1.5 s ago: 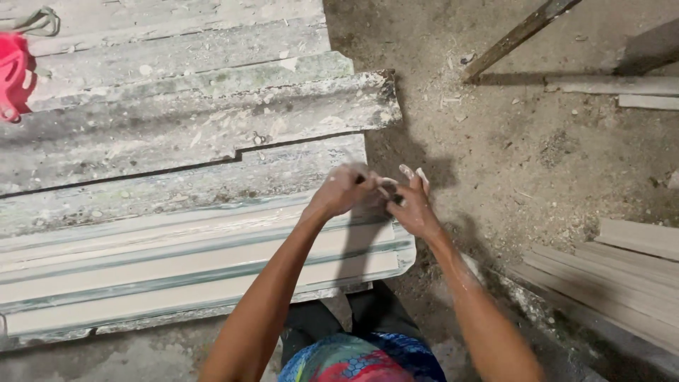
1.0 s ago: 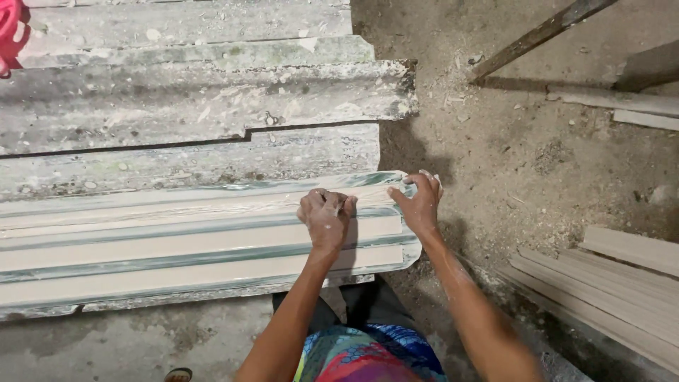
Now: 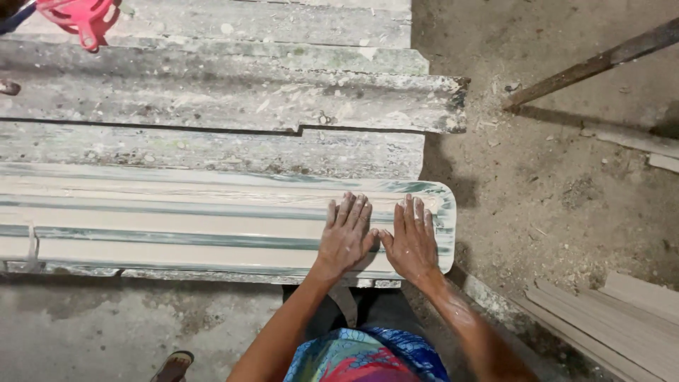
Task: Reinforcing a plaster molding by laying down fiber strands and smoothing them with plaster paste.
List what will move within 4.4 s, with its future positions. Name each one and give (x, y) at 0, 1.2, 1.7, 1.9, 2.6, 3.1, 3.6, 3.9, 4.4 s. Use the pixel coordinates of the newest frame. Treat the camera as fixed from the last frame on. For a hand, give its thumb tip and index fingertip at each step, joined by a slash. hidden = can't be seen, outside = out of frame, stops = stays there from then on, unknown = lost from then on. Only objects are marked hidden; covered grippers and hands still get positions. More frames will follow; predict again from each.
plaster-coated white fiber bundle: (32, 236) (32, 236) (97, 206) (95, 215) (113, 225) (120, 218) (123, 218) (130, 221) (153, 219)
left hand: (378, 229)/(371, 201) outside (34, 242)/(29, 245) (15, 238)/(22, 248) (22, 206)/(24, 215) (57, 217)/(68, 206) (199, 232)/(231, 211) (275, 225)/(293, 233) (361, 249)/(386, 230)
right hand: (381, 231)/(399, 204) (99, 220)/(119, 190) (42, 224)/(57, 195) (47, 228)/(61, 208) (162, 283)/(182, 284) (144, 272)/(156, 272) (280, 253)/(282, 231) (299, 256)/(304, 249) (381, 240)/(381, 242)

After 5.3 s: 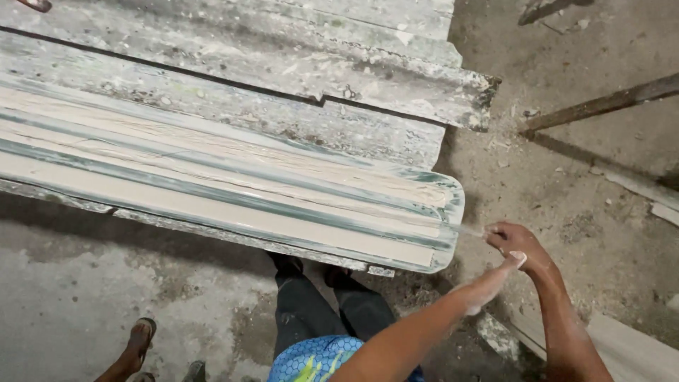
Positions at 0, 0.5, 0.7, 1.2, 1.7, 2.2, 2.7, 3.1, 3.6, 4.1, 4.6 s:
plaster-coated white fiber bundle: (217, 151) (217, 151) (217, 151) (217, 151) (217, 151) (217, 151) (217, 151) (217, 151) (217, 151) (217, 151) (302, 189)
plaster-coated white fiber bundle: (223, 178) (249, 183) (237, 186) (143, 160) (143, 160) (143, 160) (143, 160) (143, 160) (143, 160) (232, 193) (219, 200)
left hand: (518, 255)/(515, 257) (414, 302)/(410, 297) (371, 289)/(371, 277) (255, 252)/(252, 241) (101, 168)/(59, 144) (100, 173)/(74, 147) (161, 189)/(142, 159) (264, 216)/(246, 182) (367, 242)/(355, 206) (460, 268)/(460, 230) (454, 237)/(449, 226)
right hand: (489, 238)/(488, 233) (457, 248)/(456, 240) (468, 246)/(466, 241) (494, 243)/(509, 235) (229, 219)/(252, 189) (195, 177)/(211, 152) (206, 214)/(226, 184) (319, 229)/(343, 204) (384, 243)/(410, 217) (471, 286)/(482, 280) (433, 269)/(431, 263)

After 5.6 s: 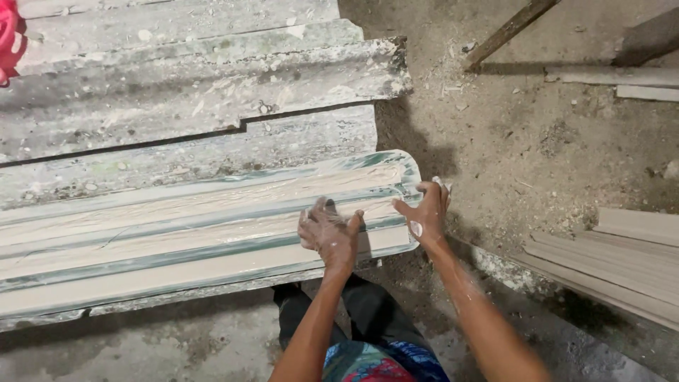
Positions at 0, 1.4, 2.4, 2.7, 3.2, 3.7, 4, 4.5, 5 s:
plaster-coated white fiber bundle: (207, 235) (80, 206) stops
plaster-coated white fiber bundle: outside outside outside outside outside outside outside outside (92, 248)
left hand: (365, 214)/(324, 201) (138, 227)/(129, 213) (136, 225)/(140, 219) (118, 240)/(127, 227) (35, 260)/(43, 247) (27, 256)/(26, 244) (1, 256)/(3, 253) outside (62, 295)/(92, 286)
right hand: (393, 202)/(418, 188) (293, 232)/(311, 205) (250, 224)/(272, 203) (203, 229)/(222, 208) (81, 270)/(98, 242) (39, 278)/(41, 244) (19, 289)/(27, 255) outside outside

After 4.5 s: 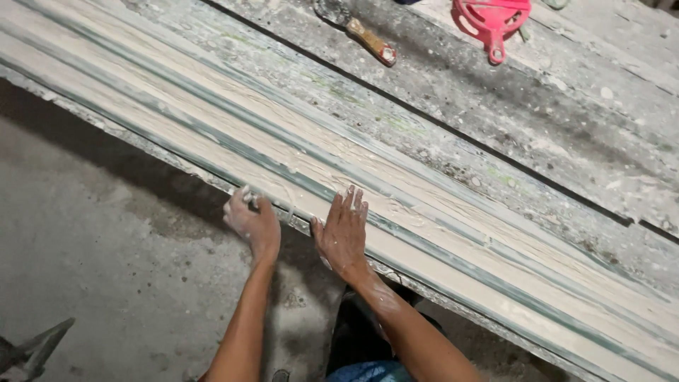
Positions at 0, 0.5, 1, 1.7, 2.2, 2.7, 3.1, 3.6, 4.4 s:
plaster-coated white fiber bundle: (284, 191) (307, 189) (302, 206) (312, 190) (297, 219) (330, 226) (401, 267) (491, 331) outside
left hand: (259, 200)/(247, 188) (275, 217)/(284, 218) (303, 284)/(313, 289) (274, 224)/(287, 216) (331, 276)/(359, 271) (380, 232)/(381, 238) (473, 299)/(484, 293) outside/(540, 380) outside
right hand: (313, 218)/(340, 195) (368, 215)/(372, 188) (430, 241)/(425, 223) (456, 249)/(455, 234) (411, 257)/(385, 249) (477, 332)/(494, 343) (617, 366)/(598, 362) outside outside

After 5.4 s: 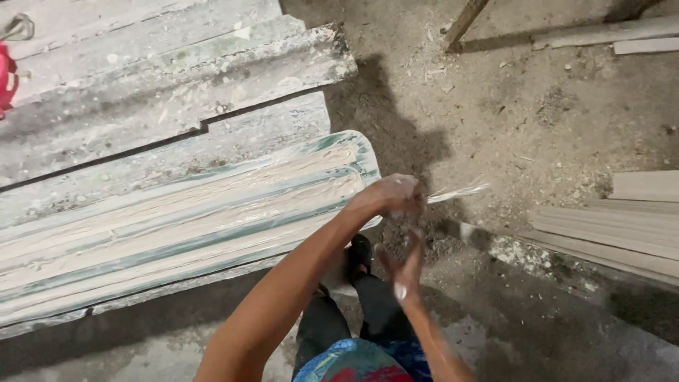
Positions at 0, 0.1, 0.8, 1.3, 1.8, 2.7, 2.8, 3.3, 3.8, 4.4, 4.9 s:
plaster-coated white fiber bundle: (212, 253) (203, 262) (196, 258) (102, 267) stops
left hand: (418, 212)/(413, 210) (406, 215)/(399, 211) (324, 218)/(311, 225) (309, 215)/(254, 230) (304, 243)/(286, 220) (61, 301)/(29, 287) (33, 309)/outside outside outside outside outside
right hand: (377, 254)/(399, 222) (365, 219)/(381, 186) (366, 199)/(378, 190) (337, 240)/(343, 208) (332, 236)/(339, 205) (128, 291)/(129, 262) (97, 302)/(97, 274) outside outside outside outside

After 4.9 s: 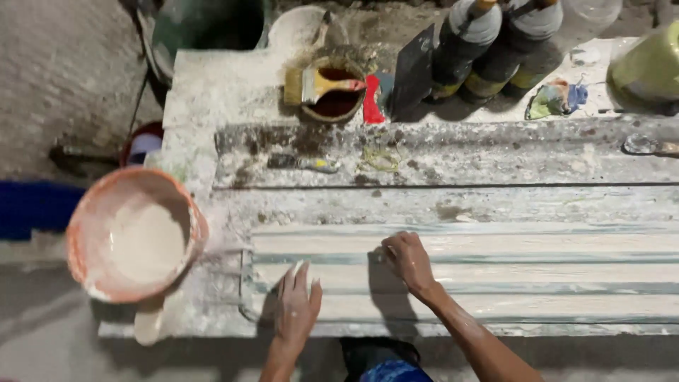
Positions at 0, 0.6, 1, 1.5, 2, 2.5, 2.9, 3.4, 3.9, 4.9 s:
plaster-coated white fiber bundle: (467, 244) (467, 244) (467, 244) (370, 262) (348, 259) (357, 264) (368, 264) (385, 267) (396, 260) (396, 260)
left hand: (316, 278)/(307, 259) (312, 256)/(298, 235) (308, 281)/(309, 273) (249, 283)/(249, 282) (221, 275)/(225, 277) (230, 283)/(236, 287) (258, 276)/(237, 268) (262, 269)/(234, 260) (265, 269)/(237, 262) (252, 262)/(238, 246)
right hand: (386, 244)/(386, 243) (401, 161)/(404, 167) (334, 279)/(335, 277) (260, 284)/(263, 263) (245, 272)/(245, 262) (271, 267)/(281, 275) (282, 273)/(287, 272) (343, 266)/(349, 265) (290, 292)/(303, 268) (405, 242)/(407, 235)

